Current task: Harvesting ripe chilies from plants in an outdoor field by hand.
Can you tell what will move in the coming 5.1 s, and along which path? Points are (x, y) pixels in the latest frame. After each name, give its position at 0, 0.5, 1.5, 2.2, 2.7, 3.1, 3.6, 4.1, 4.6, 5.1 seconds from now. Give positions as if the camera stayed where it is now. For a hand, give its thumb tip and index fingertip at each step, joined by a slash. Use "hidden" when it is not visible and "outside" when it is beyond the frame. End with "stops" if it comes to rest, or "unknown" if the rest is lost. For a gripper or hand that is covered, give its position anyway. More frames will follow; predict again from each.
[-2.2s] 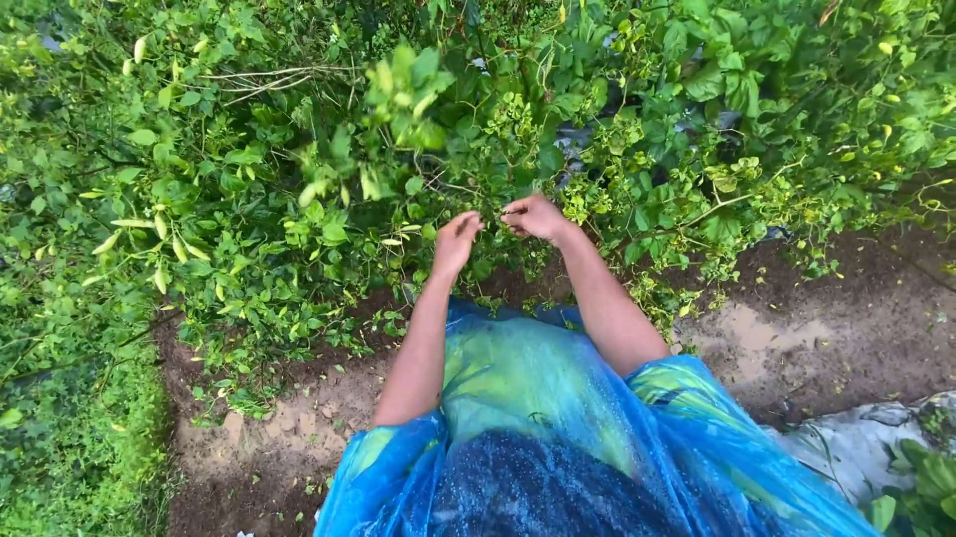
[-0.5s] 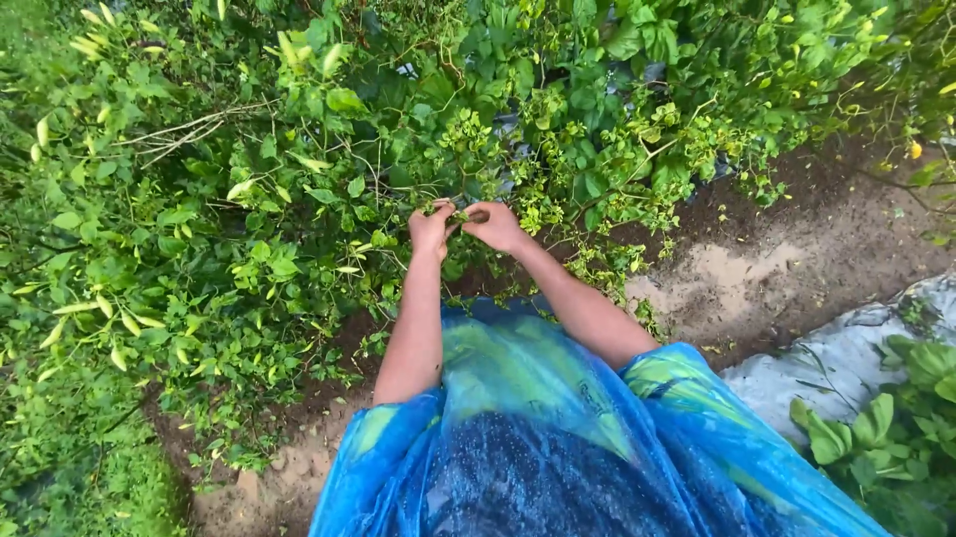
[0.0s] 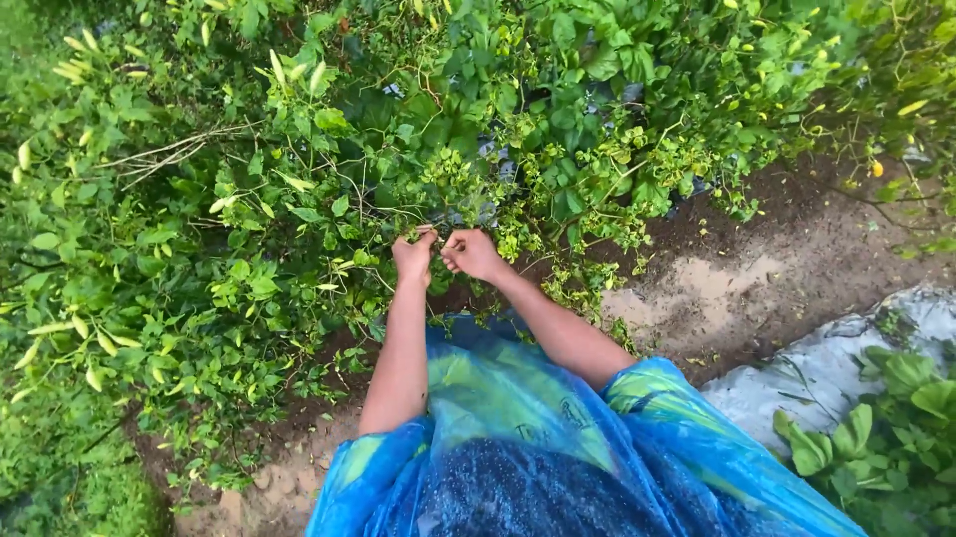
chili branch with small curled yellow-green leaves: hidden hidden (503, 299) (503, 299) (484, 299) (480, 336) (482, 350) (496, 339) (553, 273) (605, 161)
left hand: (434, 231)/(421, 233) (435, 231)/(417, 230) (444, 296)/(450, 293) (452, 316)/(459, 313) (461, 324)/(468, 320) (475, 334)/(486, 314) (479, 335)/(489, 331) (484, 334)/(494, 330) (522, 343)/(518, 316) (653, 172)/(660, 154)
right hand: (442, 253)/(443, 252) (443, 250)/(443, 253) (609, 371)/(609, 364) (510, 309)/(529, 322) (501, 292)/(506, 289) (469, 334)/(473, 329) (479, 343)/(481, 341) (495, 336)/(495, 336) (602, 268)/(605, 256) (640, 233)/(642, 216)

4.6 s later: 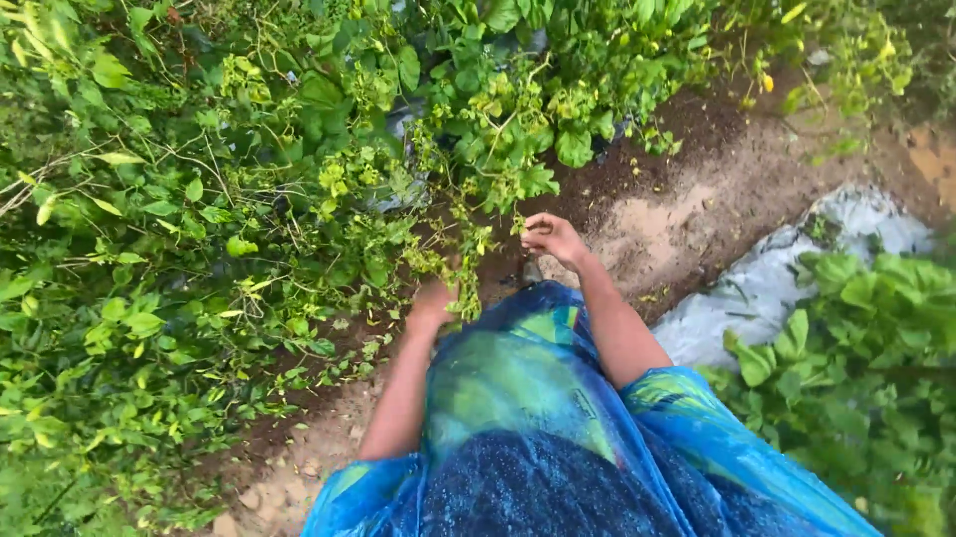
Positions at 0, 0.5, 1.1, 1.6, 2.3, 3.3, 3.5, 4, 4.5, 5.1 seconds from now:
chili branch with small curled yellow-green leaves: (475, 251) (511, 124) (532, 144) (539, 177) (540, 199) (537, 214) stops
left hand: (458, 327)/(451, 301) (537, 135)/(539, 114) (504, 139)/(503, 136) (512, 170)/(508, 165) (516, 189)/(511, 180) (512, 205)/(516, 195) (512, 205)/(514, 195) (506, 201)/(507, 192) (500, 202)/(498, 193) (513, 201)/(510, 189)
right hand: (522, 237)/(524, 224) (560, 192)/(559, 175) (551, 146)/(534, 119) (530, 172)/(520, 150) (528, 170)/(528, 165) (532, 182)/(517, 172) (532, 181)/(522, 180) (541, 182)/(530, 188) (548, 162)/(532, 172) (536, 191)/(532, 187)

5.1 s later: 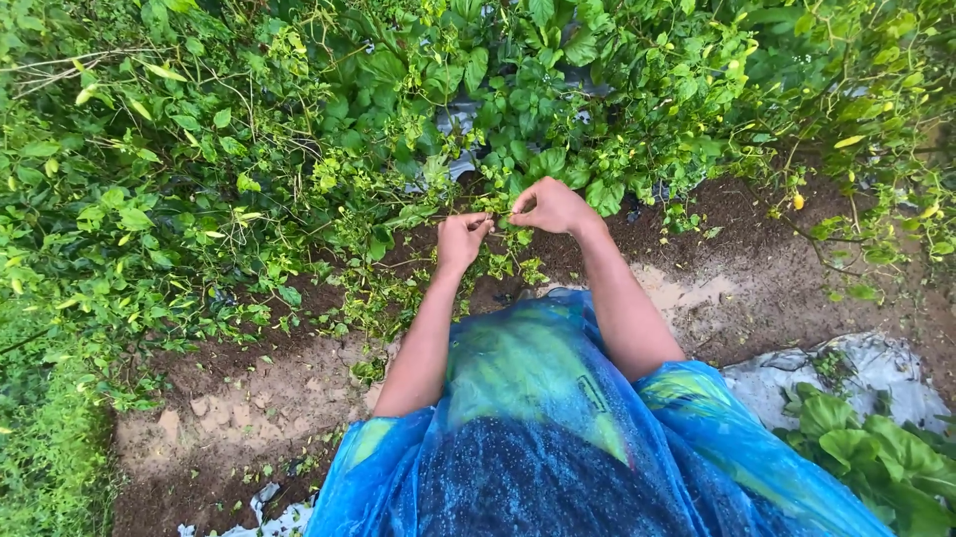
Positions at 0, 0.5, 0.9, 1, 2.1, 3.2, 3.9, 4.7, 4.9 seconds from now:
chili branch with small curled yellow-green leaves: (505, 243) (506, 249) (503, 244) (504, 247) (510, 259) (517, 266) (514, 269) (490, 286) (482, 283)
left hand: (491, 228)/(492, 216) (498, 232)/(502, 222) (487, 227)/(494, 227) (490, 228)/(496, 229) (496, 243)/(502, 238) (504, 253)/(508, 243) (503, 252)/(508, 244) (484, 258)/(491, 257) (477, 252)/(484, 259)
right hand: (509, 228)/(508, 222) (540, 216)/(523, 219) (545, 204)/(529, 212) (535, 211)/(513, 211) (512, 232)/(509, 223) (519, 237)/(517, 237) (529, 225)/(526, 223) (532, 238)/(527, 233) (527, 236)/(521, 230)

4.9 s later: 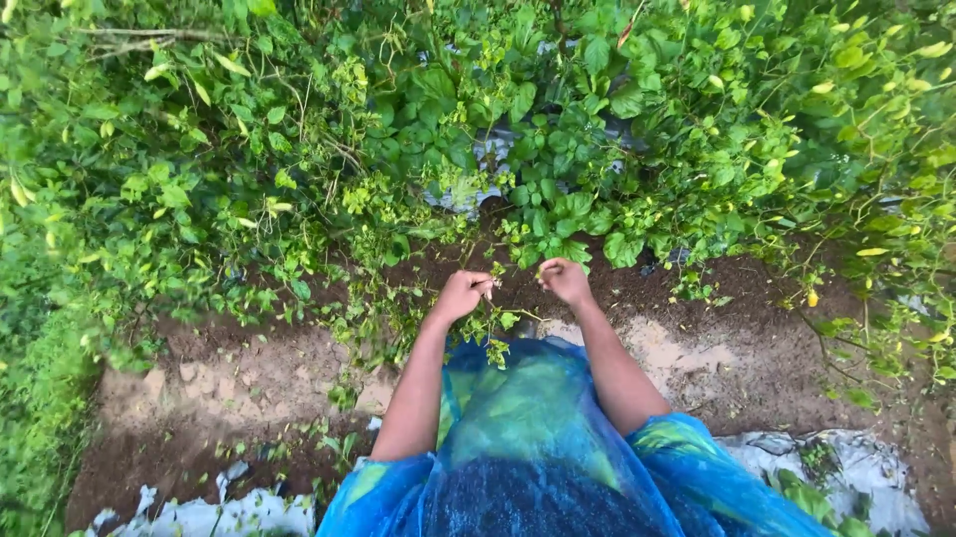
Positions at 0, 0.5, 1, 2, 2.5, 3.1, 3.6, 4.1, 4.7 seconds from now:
chili branch with small curled yellow-green leaves: (491, 315) (453, 274) (438, 266) (413, 267) (419, 278) (426, 274) (440, 268) (453, 273) (459, 275)
left hand: (492, 284)/(497, 292) (446, 242)/(451, 246) (433, 226)/(441, 233) (416, 211)/(419, 217) (429, 217)/(430, 223) (437, 220)/(443, 221) (446, 219)/(441, 187) (463, 242)/(468, 223) (464, 244)/(469, 214)
right hand: (543, 277)/(539, 270) (553, 258)/(554, 255) (531, 244)/(530, 240) (556, 231)/(554, 232) (489, 127)/(495, 124) (481, 172)/(489, 177) (486, 244)/(489, 242) (482, 246)/(483, 222) (494, 223)/(489, 201)

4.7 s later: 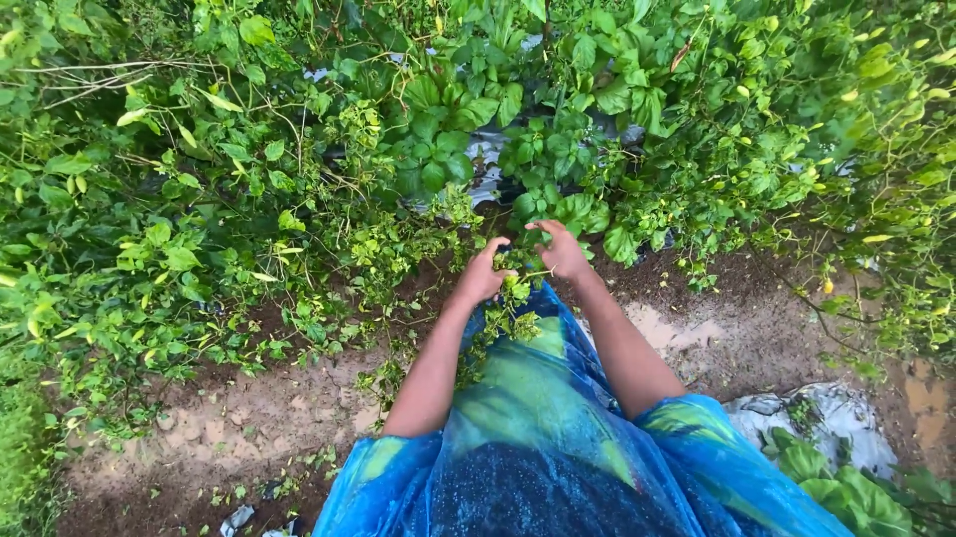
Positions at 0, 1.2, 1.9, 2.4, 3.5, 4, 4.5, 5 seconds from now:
chili branch with small curled yellow-green leaves: (509, 310) (515, 303) (515, 278) (533, 265) (542, 271) (555, 272) (608, 237) (580, 241)
left hand: (511, 278)/(512, 245) (514, 274)/(506, 248) (512, 249)/(506, 230) (522, 246)/(513, 230) (534, 252)/(523, 234) (552, 251)/(544, 236) (594, 210)/(571, 172) (553, 209)/(546, 186)
right hand: (531, 249)/(524, 227) (542, 245)/(547, 240) (699, 55)/(695, 64) (691, 54)/(678, 52) (618, 201)/(611, 192) (619, 234)/(617, 231) (650, 259)/(650, 252) (635, 197)/(633, 193)

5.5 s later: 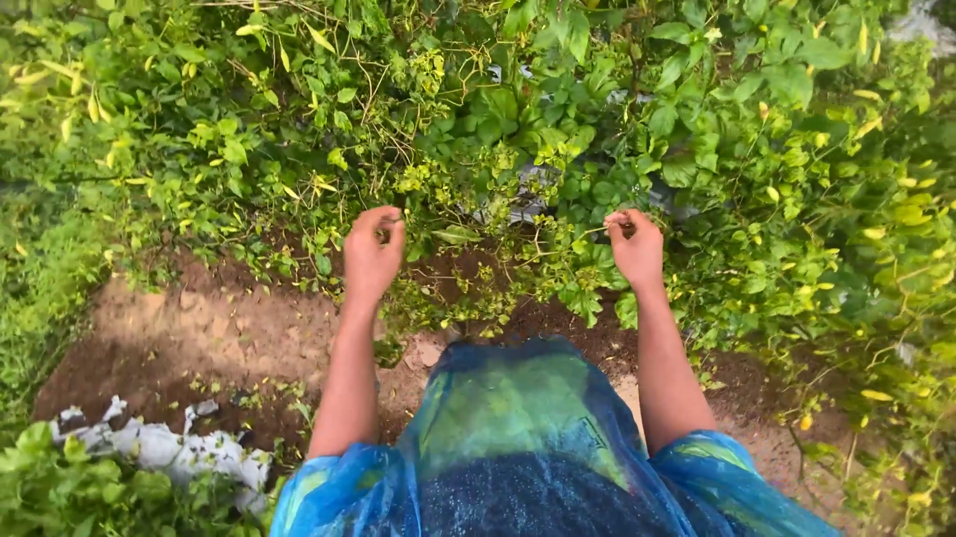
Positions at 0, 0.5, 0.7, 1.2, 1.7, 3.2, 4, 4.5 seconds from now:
chili branch with small curled yellow-green leaves: (500, 276) (457, 280) (447, 282) (421, 291) (427, 266) (449, 235) stops
left hand: (398, 226)/(398, 214) (397, 189)/(400, 179) (395, 176)/(398, 166) (382, 161)/(386, 154) (410, 135)/(416, 123) (462, 112)/(460, 98) (458, 31)/(464, 20) (465, 104)/(463, 107)
right hand: (614, 225)/(608, 220) (614, 242)/(611, 234) (620, 243)/(621, 233) (590, 214)/(597, 208) (527, 197)/(532, 191) (532, 57)/(539, 57) (490, 105)/(496, 104) (508, 120)/(523, 104)

